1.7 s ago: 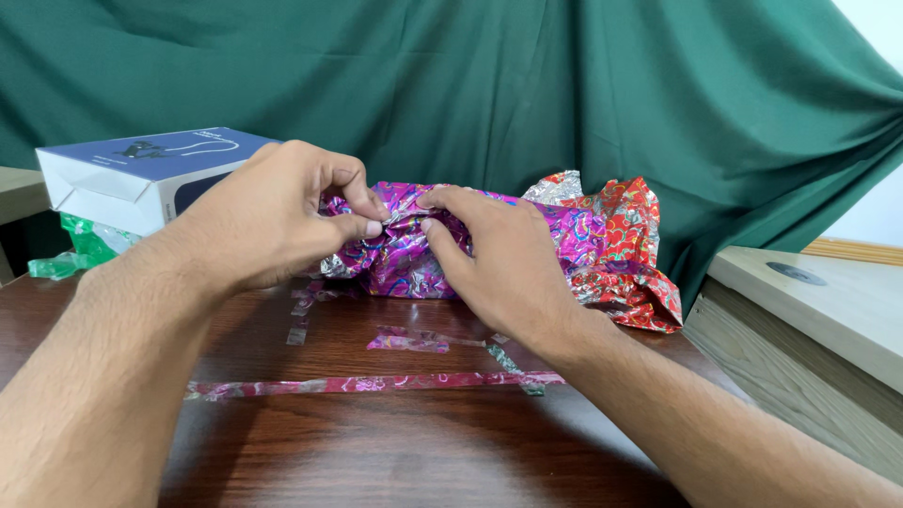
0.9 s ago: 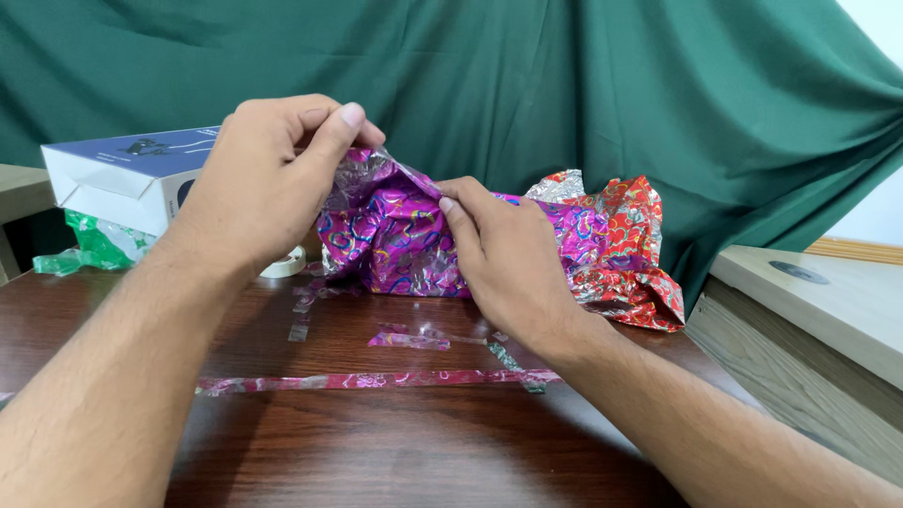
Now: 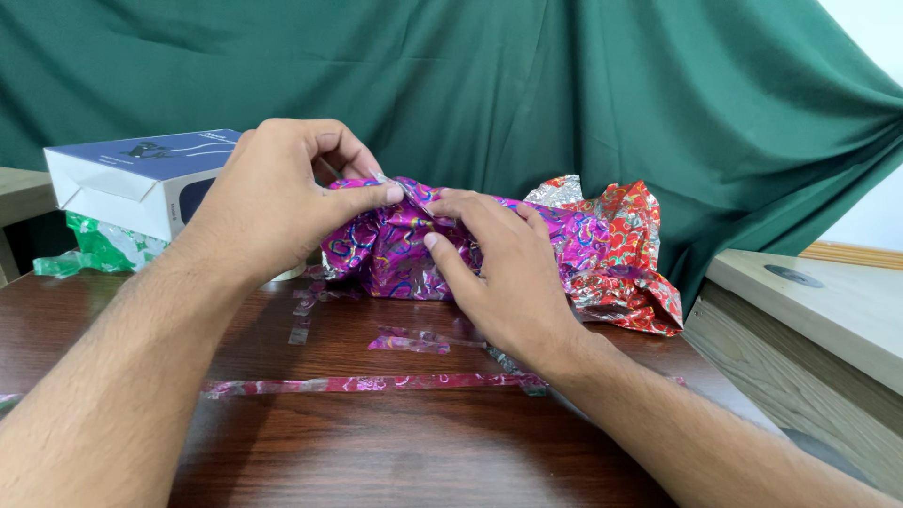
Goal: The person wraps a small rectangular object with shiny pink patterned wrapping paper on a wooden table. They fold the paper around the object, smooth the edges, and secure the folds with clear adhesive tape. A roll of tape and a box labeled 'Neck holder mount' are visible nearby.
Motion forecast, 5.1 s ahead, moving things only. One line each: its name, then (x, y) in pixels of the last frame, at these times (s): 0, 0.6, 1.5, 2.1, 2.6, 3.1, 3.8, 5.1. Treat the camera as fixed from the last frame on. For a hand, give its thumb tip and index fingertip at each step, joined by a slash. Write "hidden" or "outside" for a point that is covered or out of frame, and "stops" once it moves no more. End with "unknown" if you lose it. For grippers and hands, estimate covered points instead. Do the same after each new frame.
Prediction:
left hand: (390, 194)/(370, 189) (390, 186)/(392, 171) (394, 195)/(393, 190) (389, 194)/(388, 194) (353, 175)/(348, 179) (399, 200)/(412, 141) (337, 216)/(338, 205) (358, 217)/(356, 209)
right hand: (433, 241)/(433, 206) (428, 218)/(430, 174) (403, 188)/(404, 201) (411, 184)/(407, 195) (441, 173)/(436, 181) (435, 180)/(430, 184) (416, 225)/(413, 168) (447, 237)/(438, 219)

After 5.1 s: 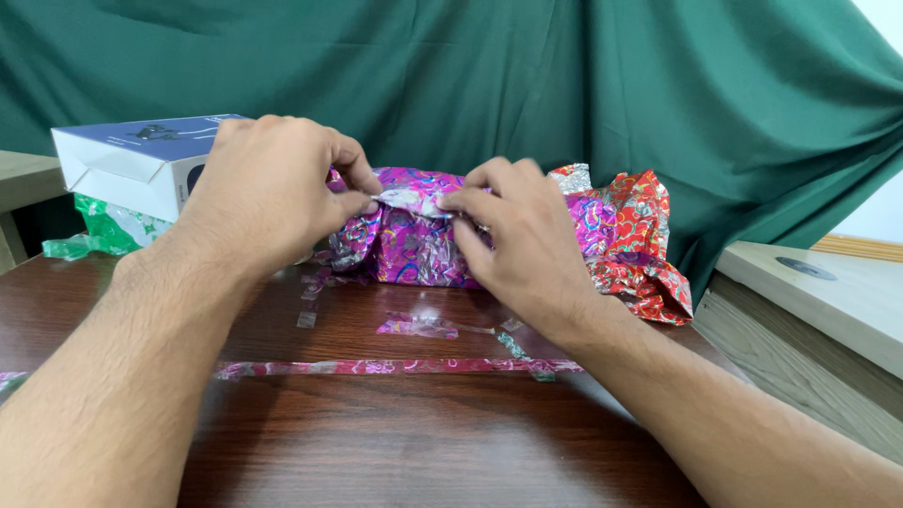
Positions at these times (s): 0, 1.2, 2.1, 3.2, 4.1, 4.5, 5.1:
left hand: (364, 203)/(362, 195) (357, 220)/(352, 217) (456, 219)/(435, 143) (434, 249)/(432, 177) (426, 192)/(420, 186) (429, 192)/(419, 189) (427, 184)/(411, 182)
right hand: (455, 224)/(447, 205) (510, 210)/(528, 207) (507, 241)/(523, 196) (489, 257)/(520, 182) (494, 237)/(507, 188) (499, 234)/(508, 189) (512, 227)/(522, 190)

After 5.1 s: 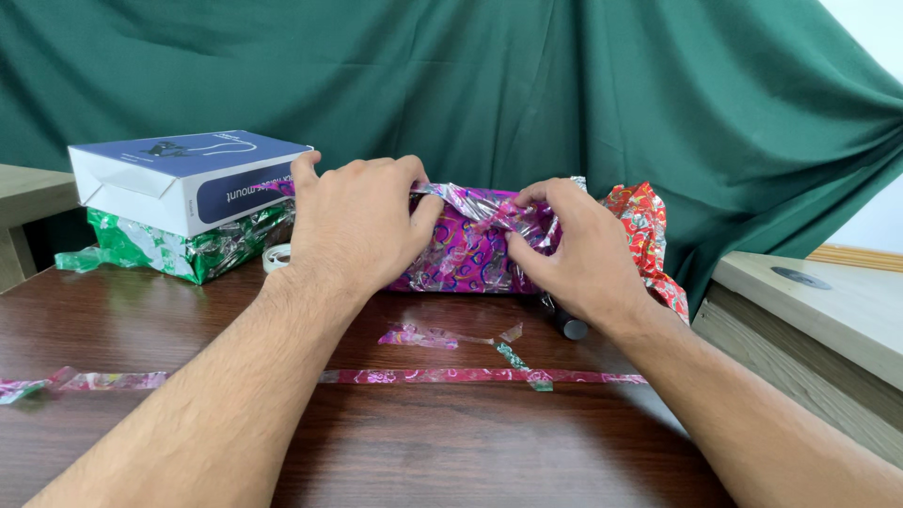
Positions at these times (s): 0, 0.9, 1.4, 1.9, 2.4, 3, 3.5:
left hand: (431, 197)/(415, 194) (444, 223)/(425, 187) (441, 215)/(427, 184) (442, 218)/(429, 183) (443, 221)/(430, 185) stops
right hand: (514, 238)/(523, 202) (524, 225)/(521, 197) (530, 239)/(546, 232) (539, 228)/(548, 220) (539, 247)/(548, 228) (548, 221)/(542, 203) (587, 225)/(572, 197)

